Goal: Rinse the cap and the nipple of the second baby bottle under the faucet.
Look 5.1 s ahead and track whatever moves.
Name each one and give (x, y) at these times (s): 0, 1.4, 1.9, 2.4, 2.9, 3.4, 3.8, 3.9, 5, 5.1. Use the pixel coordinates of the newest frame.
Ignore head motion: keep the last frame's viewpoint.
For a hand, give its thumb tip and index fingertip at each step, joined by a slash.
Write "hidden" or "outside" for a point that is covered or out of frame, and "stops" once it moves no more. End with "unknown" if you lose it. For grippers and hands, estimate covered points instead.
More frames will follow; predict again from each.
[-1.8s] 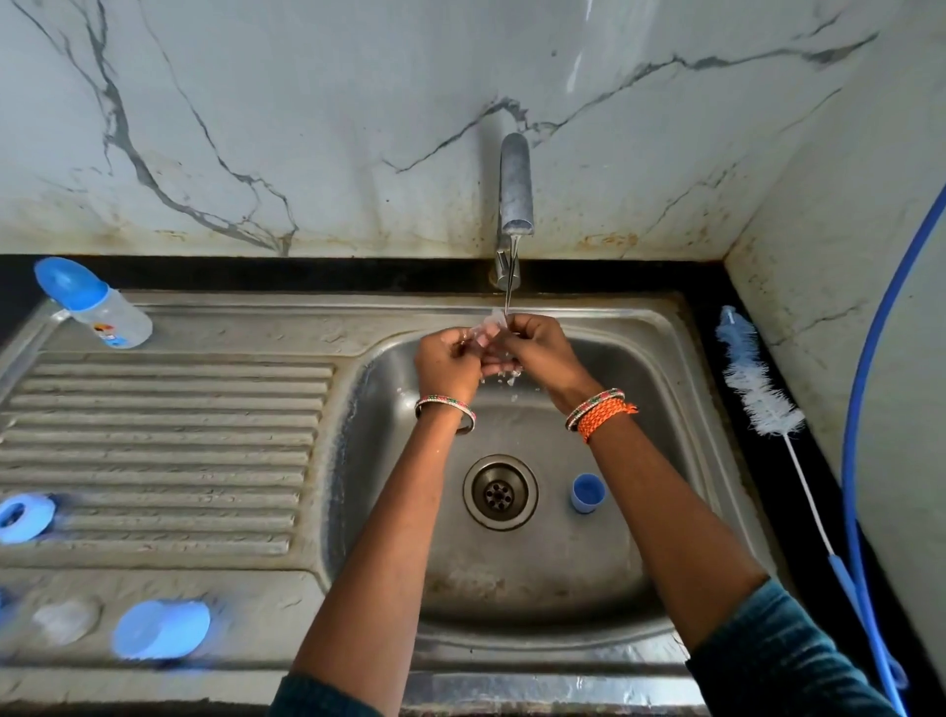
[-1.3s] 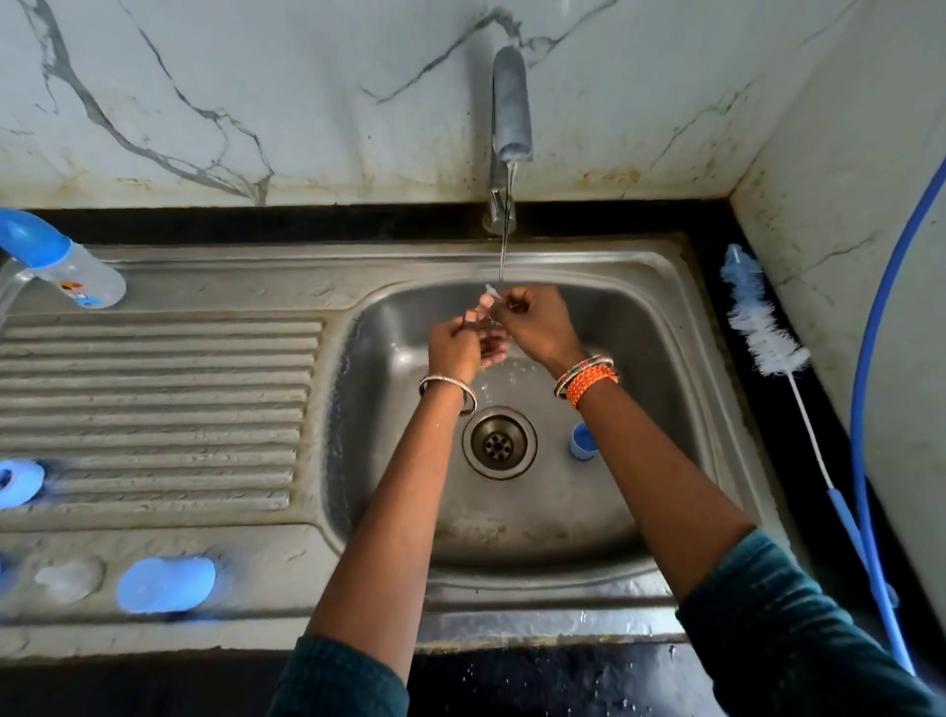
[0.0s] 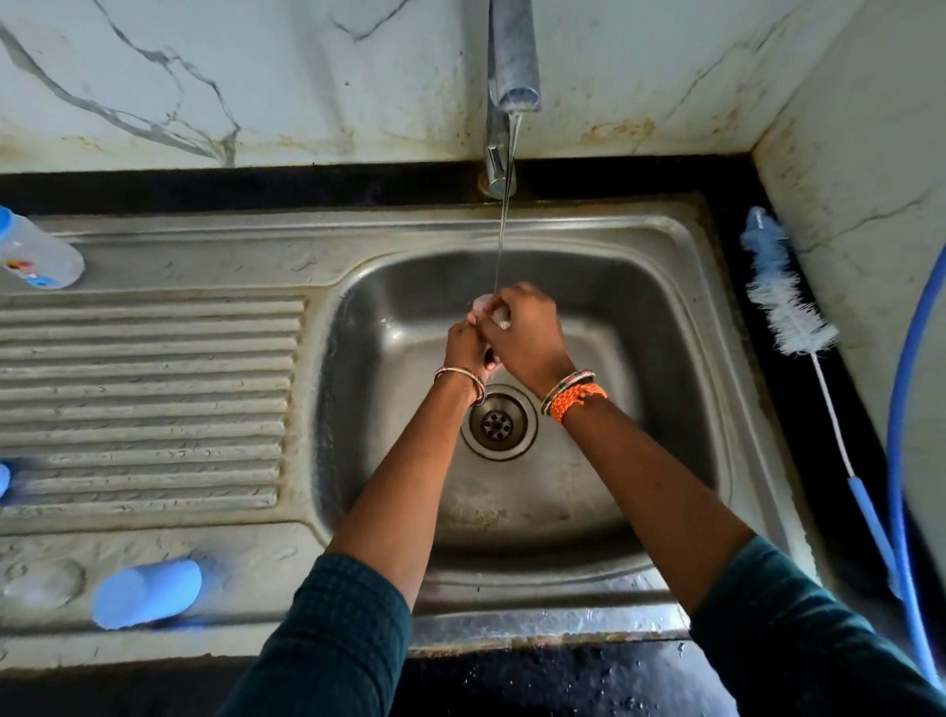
clear silicone bottle nipple: (489, 309) (489, 307) (492, 292) (516, 292) (497, 299) (484, 320) (501, 285) (490, 303) (492, 297) (498, 311)
left hand: (484, 322)/(497, 322) (498, 312)/(500, 303) (492, 309)/(499, 305) (431, 287)/(447, 293) (445, 298)/(471, 302) (455, 315)/(473, 314) (463, 304)/(482, 301) (460, 310)/(479, 307) (450, 318)/(471, 305) (458, 319)/(474, 304)
right hand: (474, 313)/(485, 310) (492, 295)/(499, 314) (487, 304)/(501, 268) (499, 306)/(509, 289) (478, 317)/(493, 302) (482, 320)/(483, 307) (489, 293)/(494, 291) (489, 296)/(467, 310) (491, 303)/(476, 299) (502, 310)/(482, 308)

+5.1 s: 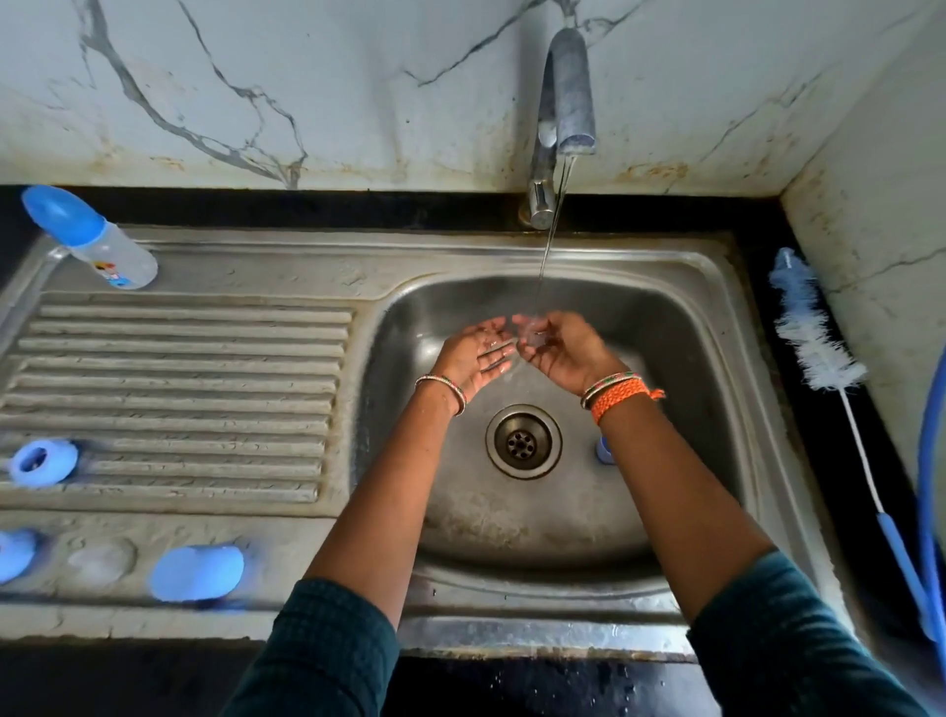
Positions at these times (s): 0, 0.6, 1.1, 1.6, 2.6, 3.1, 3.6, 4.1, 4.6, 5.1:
clear silicone bottle nipple: (534, 333) (349, 391) (138, 458) (136, 474) stops
light blue flat-topped bottle cap: (605, 451) (605, 451) (605, 451) (605, 451) (566, 365) (542, 247) (527, 254) (529, 262) (552, 265) (544, 244)
left hand: (494, 338)/(510, 325) (410, 360)/(429, 341) (34, 484)/(58, 459) (9, 472)/(41, 441) (547, 356)/(555, 349) (512, 237)/(521, 265) (484, 245)/(504, 281) (511, 286)/(521, 290) (541, 232)/(559, 219) (518, 230)/(538, 227)
right hand: (537, 332)/(519, 328) (494, 381)/(502, 345) (119, 473)/(118, 451) (128, 476)/(111, 425) (564, 360)/(568, 366) (530, 220)/(535, 261) (510, 227)/(524, 271) (511, 272)/(513, 240) (542, 179)/(541, 218) (570, 210)/(581, 177)

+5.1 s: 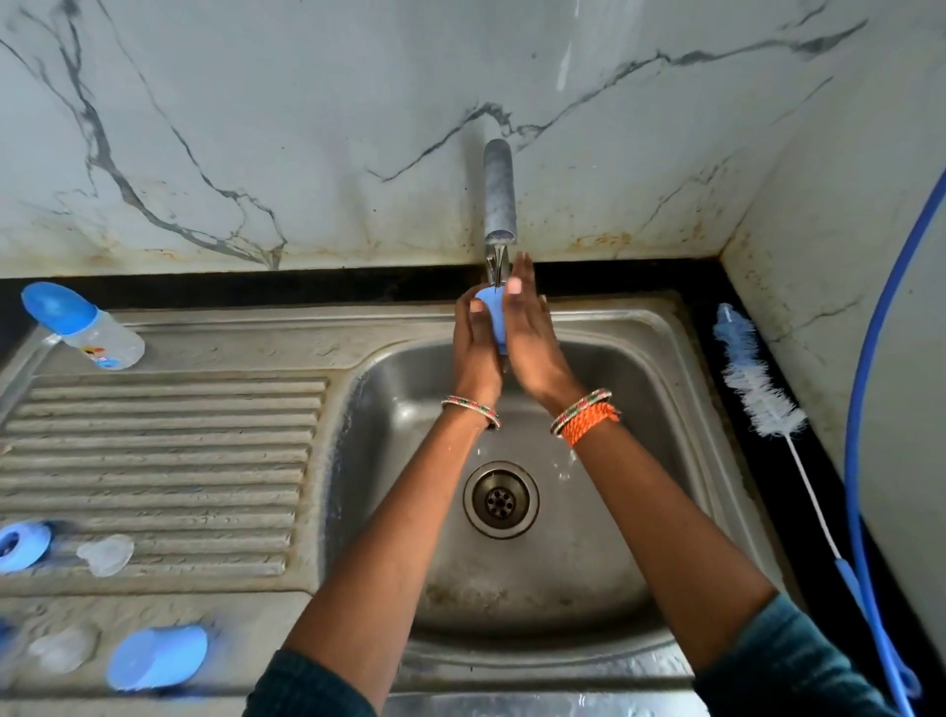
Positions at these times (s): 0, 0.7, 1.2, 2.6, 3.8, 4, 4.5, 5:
light blue flat-topped bottle cap: (492, 315) (505, 324) (481, 319) (491, 320) (487, 347) (490, 330) (484, 332) (483, 375)
left hand: (470, 303)/(489, 299) (490, 326)/(494, 321) (467, 321)/(472, 324) (479, 331)/(489, 312) (489, 366)/(485, 331) (489, 346)/(483, 314) (480, 376)/(470, 338) (460, 372)/(472, 369)
right hand: (511, 286)/(522, 255) (497, 341)/(511, 276) (477, 346)/(482, 304) (491, 344)/(485, 329) (540, 362)/(499, 346) (514, 363)/(493, 335) (470, 336)/(499, 299) (488, 352)/(492, 353)

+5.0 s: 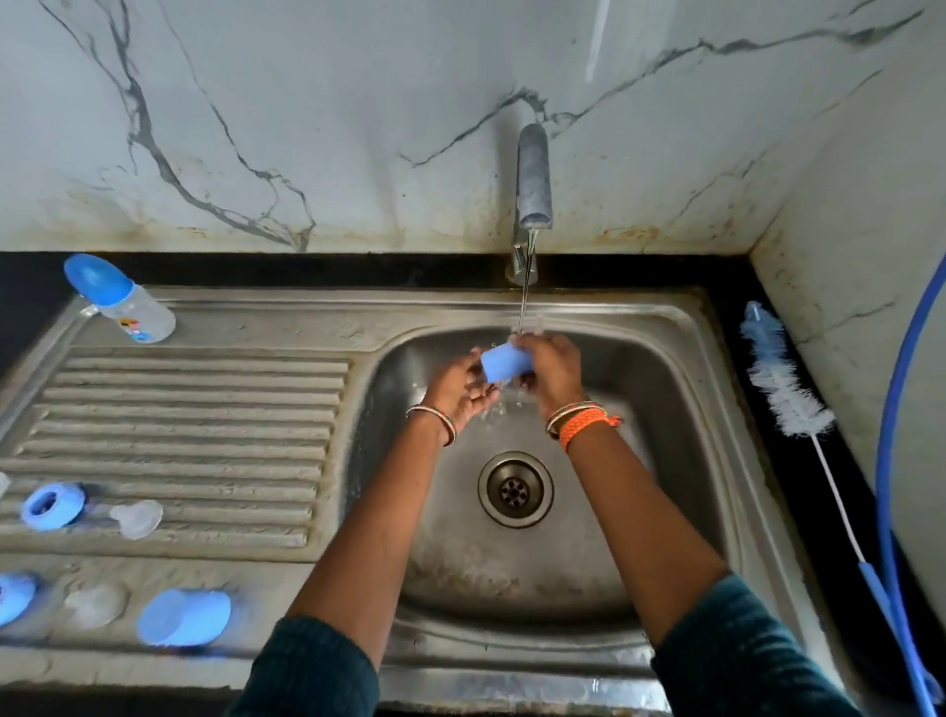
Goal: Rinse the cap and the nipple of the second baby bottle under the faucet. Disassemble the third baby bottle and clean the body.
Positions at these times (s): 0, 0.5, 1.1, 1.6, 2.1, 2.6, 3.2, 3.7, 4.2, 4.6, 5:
light blue flat-topped bottle cap: (506, 362) (507, 350) (520, 331) (509, 346) (510, 349) (360, 411) (211, 516) stops
left hand: (483, 359)/(495, 357) (493, 342)/(503, 336) (490, 361)/(496, 346) (467, 385)/(476, 376) (489, 354)/(496, 336) (341, 403)/(342, 400) (197, 507)/(200, 493) (468, 398)/(466, 392) (514, 382)/(511, 378) (487, 444)/(479, 403) (351, 374)/(300, 329)
right hand: (511, 340)/(515, 341) (503, 326)/(508, 330) (504, 334)/(533, 303) (494, 356)/(508, 334) (524, 339)/(497, 350) (350, 372)/(357, 404) (200, 516)/(214, 499) (533, 353)/(527, 364) (520, 237)/(534, 267) (510, 420)/(544, 395) (428, 407)/(418, 412)

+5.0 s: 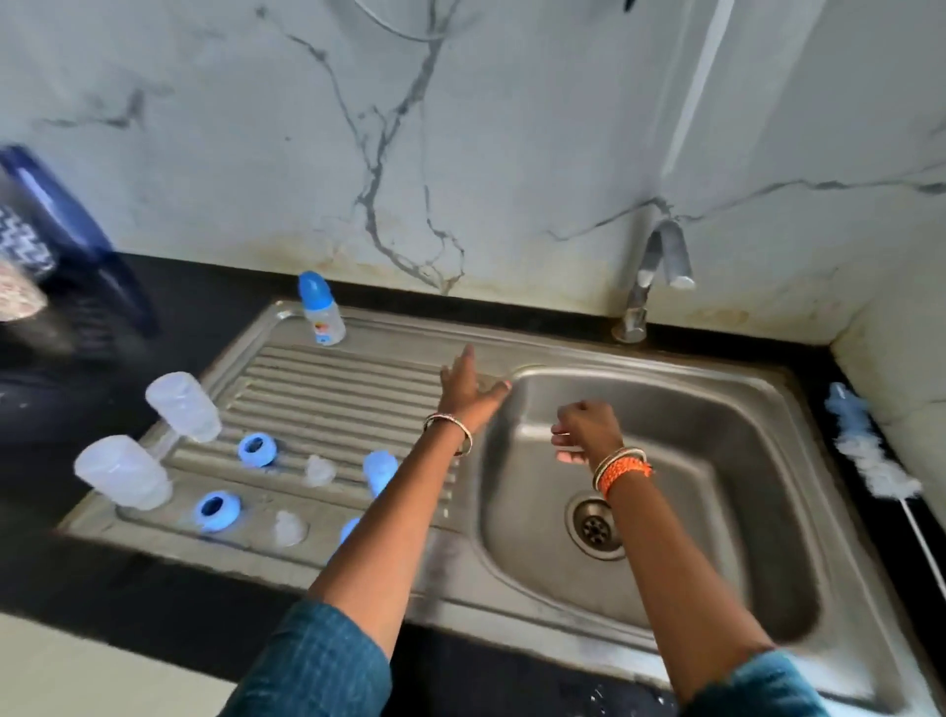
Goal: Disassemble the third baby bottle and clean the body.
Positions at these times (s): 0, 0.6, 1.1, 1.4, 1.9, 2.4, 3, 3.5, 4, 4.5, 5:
small printed baby bottle body: (325, 322) (323, 326) (441, 355) (562, 438) (601, 503) (610, 477) (666, 446) (633, 460) (623, 452) (614, 468) (560, 473)
darker blue domed bottle cap: (313, 288) (315, 292) (469, 345) (608, 434) (682, 550) (666, 580) stops
blue screw collar with nipple: hidden hidden hidden hidden (624, 467) (636, 463) (713, 426) (678, 428) (657, 408) (639, 423) (568, 451)
left hand: (505, 382)/(466, 345) (329, 318)/(291, 309) (448, 372)/(445, 330) (600, 471)/(578, 441) (638, 493)/(623, 474) (643, 497)/(612, 463) (618, 413)/(639, 427) (618, 437)/(638, 475) (581, 428)/(626, 469) (586, 444)/(621, 475) (512, 448)/(518, 457)
right hand: (561, 418)/(555, 421) (306, 272)/(340, 265) (457, 315)/(461, 345) (589, 405)/(597, 436) (680, 556)/(673, 540) (644, 456)/(640, 483) (689, 403)/(684, 433) (654, 408)/(652, 437) (629, 394)/(639, 417) (613, 423)/(624, 429) (567, 470)/(558, 449)

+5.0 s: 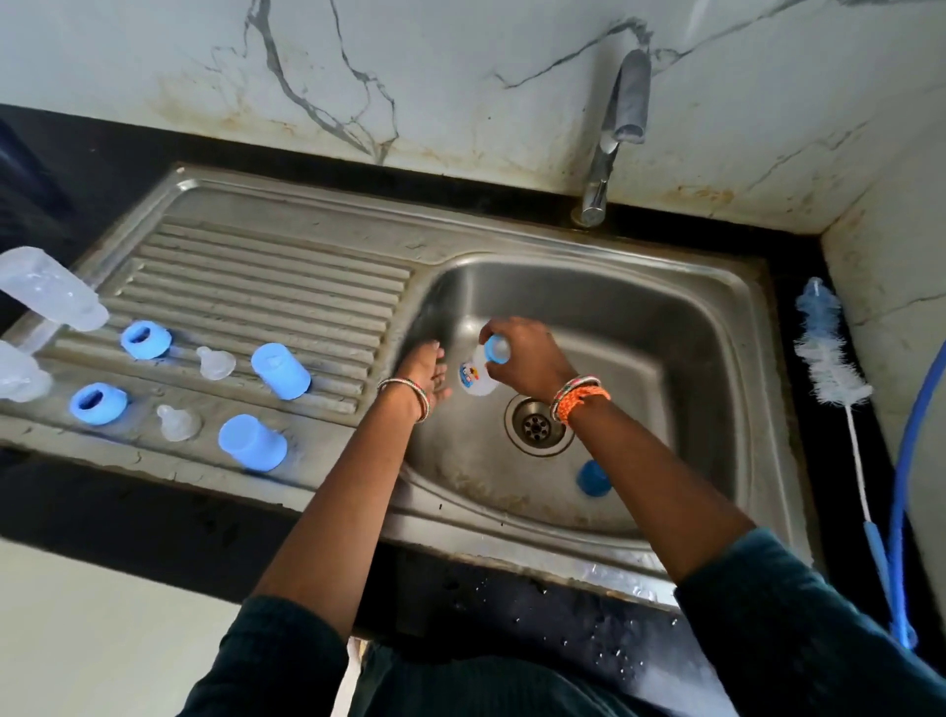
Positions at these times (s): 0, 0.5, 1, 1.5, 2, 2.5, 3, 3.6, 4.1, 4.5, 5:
small printed baby bottle body: (479, 373) (467, 399) (476, 405) stops
blue screw collar with nipple: (497, 349) (471, 380) (551, 289) (588, 260) (574, 252) (610, 228) (633, 215) (604, 186) (580, 222) (569, 237) (546, 255)
left hand: (439, 344)/(449, 354) (434, 350)/(454, 355) (535, 267)/(538, 252) (587, 256)/(582, 220) (597, 242)/(574, 217) (614, 228)/(571, 178) (641, 218)/(614, 173) (610, 193)/(571, 136) (591, 223)/(570, 180) (556, 233)/(539, 177) (542, 265)/(560, 186)
right hand: (493, 369)/(486, 346) (466, 390)/(458, 366) (562, 286)/(558, 255) (579, 253)/(596, 232) (586, 243)/(583, 223) (609, 216)/(624, 198) (643, 219)/(647, 179) (608, 185)/(612, 156) (589, 224)/(584, 197) (587, 221)/(570, 213) (532, 288)/(542, 231)

